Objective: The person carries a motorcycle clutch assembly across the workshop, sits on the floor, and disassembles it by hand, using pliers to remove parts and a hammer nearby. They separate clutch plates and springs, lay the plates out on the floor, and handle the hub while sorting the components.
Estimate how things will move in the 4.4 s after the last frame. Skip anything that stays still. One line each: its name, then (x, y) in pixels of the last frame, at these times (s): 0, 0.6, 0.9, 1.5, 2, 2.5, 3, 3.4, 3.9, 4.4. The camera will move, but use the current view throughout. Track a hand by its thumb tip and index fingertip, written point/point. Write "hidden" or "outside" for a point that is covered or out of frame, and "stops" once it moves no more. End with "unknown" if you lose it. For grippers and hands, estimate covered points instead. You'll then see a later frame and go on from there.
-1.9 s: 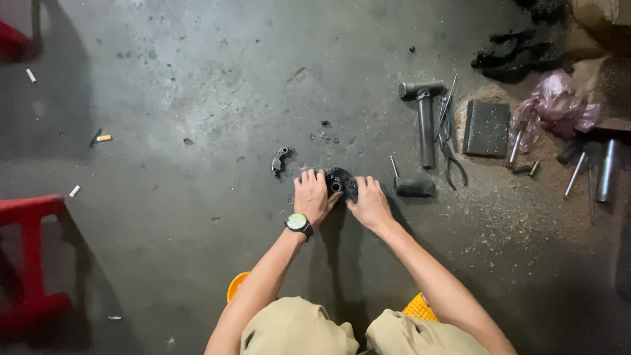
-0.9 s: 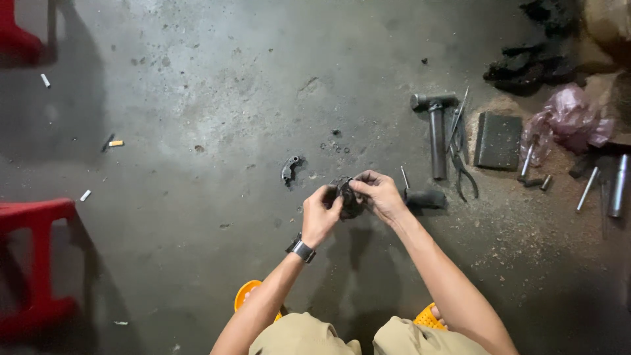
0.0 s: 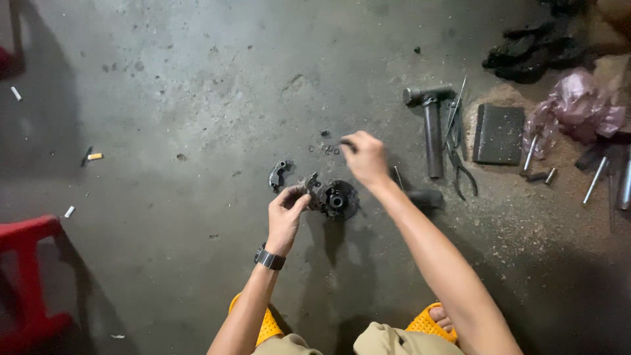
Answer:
curved clutch shoe: (307, 189) (316, 190) (323, 185) (328, 192) (330, 201) (328, 215) (330, 208) (333, 206) (324, 224) (323, 214)
needle-nose pliers: (459, 168) (473, 155) (436, 188) (358, 217) (358, 221) (353, 230) (353, 227) (358, 224) (349, 234) (349, 236)
left hand: (305, 197)/(305, 190) (312, 202)/(311, 193) (316, 199)/(315, 192) (321, 208)/(318, 200) (323, 209)/(324, 202) (323, 221)/(330, 217) (326, 219)/(324, 214) (328, 213)/(329, 204) (316, 225)/(329, 225) (322, 227)/(327, 218)
right hand: (347, 145)/(348, 139) (466, 158)/(472, 155) (427, 195)/(419, 191) (359, 228)/(361, 218) (363, 233)/(363, 223) (360, 241)/(361, 228) (355, 237)/(365, 235) (358, 234)/(365, 230) (352, 246)/(360, 240) (357, 250)/(364, 242)

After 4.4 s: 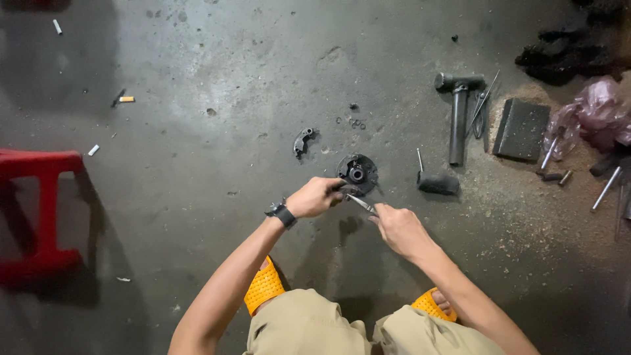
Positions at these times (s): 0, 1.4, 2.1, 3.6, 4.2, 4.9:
curved clutch shoe: (340, 187) (304, 164) (312, 139) (302, 141) stops
needle-nose pliers: (367, 207) (383, 138) (424, 123) (421, 117) (415, 131) (398, 160)
left hand: (340, 197)/(345, 190) (308, 171)/(304, 155) (333, 164)/(326, 147) (355, 183)/(357, 172) stops
right hand: (373, 221)/(381, 215) (389, 154)/(395, 153) (415, 136)/(433, 122) (372, 165)/(387, 164) (409, 142)/(430, 126) (407, 182)/(396, 154)

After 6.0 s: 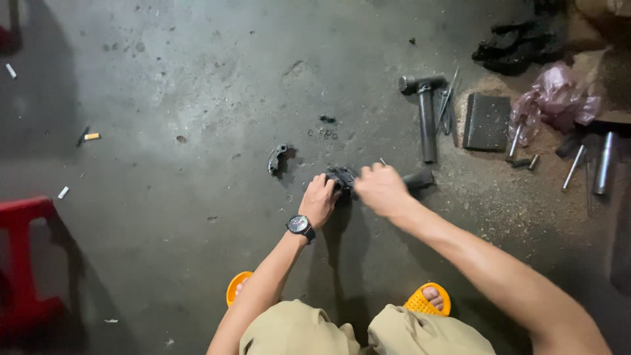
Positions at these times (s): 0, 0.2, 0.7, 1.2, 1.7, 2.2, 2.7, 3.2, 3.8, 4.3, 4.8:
curved clutch shoe: hidden hidden hidden hidden hidden hidden (360, 197) (360, 197) (362, 184) (345, 175) (336, 188)
needle-nose pliers: (355, 179) (355, 179) (354, 177) (353, 174) (366, 180) (368, 179) (370, 177) (394, 128) stops
left hand: (335, 194)/(333, 185) (332, 194)/(335, 183) (332, 194)/(333, 182) (336, 194)/(334, 182) (338, 194)/(334, 187) (334, 196)/(335, 186) (337, 194)/(334, 186) (343, 190)/(333, 183) (346, 188)/(336, 180) (352, 190)/(344, 177) (338, 196)/(338, 185)
right hand: (366, 192)/(362, 186) (346, 195)/(349, 189) (338, 193)/(342, 187) (362, 190)/(359, 182) (381, 187)/(364, 175) (346, 190)/(347, 186) (382, 189)/(366, 173) (364, 174)/(379, 152) (356, 192)/(368, 174) (351, 172)/(352, 166) (348, 180)/(344, 171)

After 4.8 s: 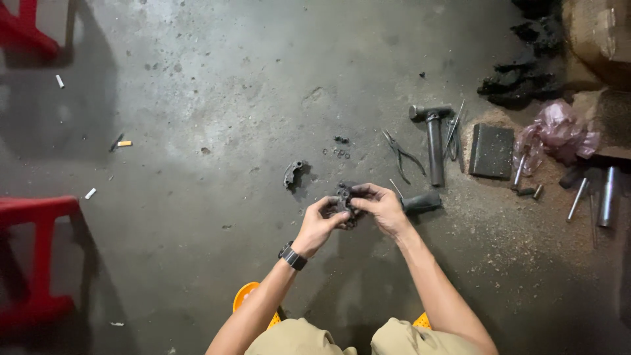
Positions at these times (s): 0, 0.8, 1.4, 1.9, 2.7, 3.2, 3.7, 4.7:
curved clutch shoe: (345, 205) (337, 199) (320, 197) (329, 178) (332, 193) (332, 209) (337, 234) (294, 168)
needle-nose pliers: (399, 153) (399, 153) (400, 149) (396, 175) (361, 204) (359, 215) (357, 235) (403, 158)
left hand: (346, 214)/(346, 204) (325, 203)/(329, 200) (316, 207)/(316, 201) (327, 185)/(323, 182) (327, 198)/(325, 195) (327, 207)/(331, 202) (331, 224)/(346, 219) (295, 175)/(285, 172)
right hand: (356, 200)/(352, 191) (351, 185)/(349, 183) (389, 156)/(399, 142) (386, 184)/(380, 187) (365, 215)/(365, 209) (365, 227)/(368, 220) (358, 238)/(356, 230) (404, 169)/(414, 161)

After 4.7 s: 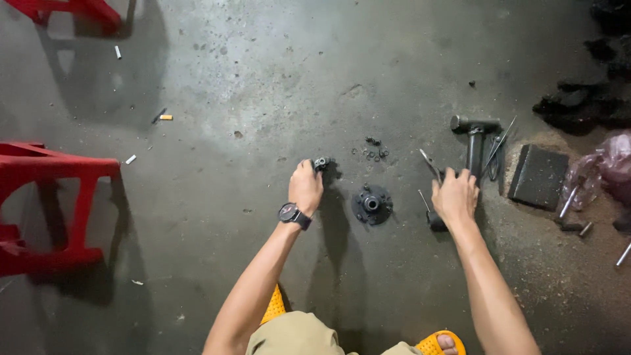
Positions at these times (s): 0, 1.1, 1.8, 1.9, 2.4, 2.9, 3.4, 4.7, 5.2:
round black clutch hub plate: (372, 204) (373, 200) (371, 199) (370, 199) (372, 193) (372, 192) (367, 192) (373, 192) (373, 192)
left hand: (319, 172)/(310, 167) (366, 210)/(368, 197) (365, 207)/(368, 196) (365, 207)/(369, 196) (363, 203)/(372, 187) (365, 202)/(369, 185) (321, 171)/(307, 159) (331, 213)/(338, 179) (383, 136)/(386, 119)
right hand: (434, 183)/(447, 176) (376, 220)/(373, 214) (376, 219)/(380, 214) (377, 219)/(380, 214) (378, 208)/(386, 198) (380, 206)/(384, 200) (364, 215)/(367, 208) (333, 230)/(332, 216) (330, 233)/(337, 220)

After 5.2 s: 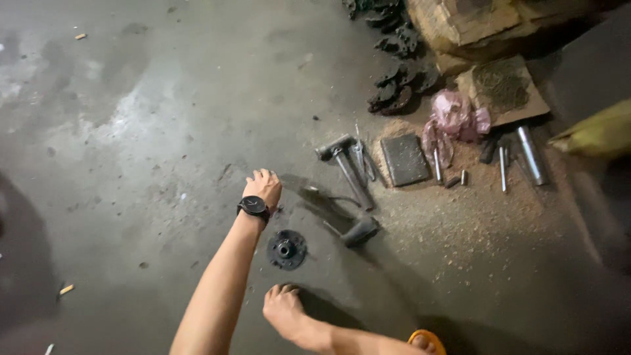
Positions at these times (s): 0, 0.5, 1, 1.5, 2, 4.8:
left hand: (273, 195)/(269, 179) (284, 190)/(281, 164) (283, 187)/(282, 165) (288, 184)/(285, 165) (290, 265)/(284, 253) unknown
right hand: (276, 305)/(277, 288) (349, 124)/(352, 108) (373, 62)/(382, 53) (322, 214)/(323, 205) (306, 266)/(302, 257) unknown

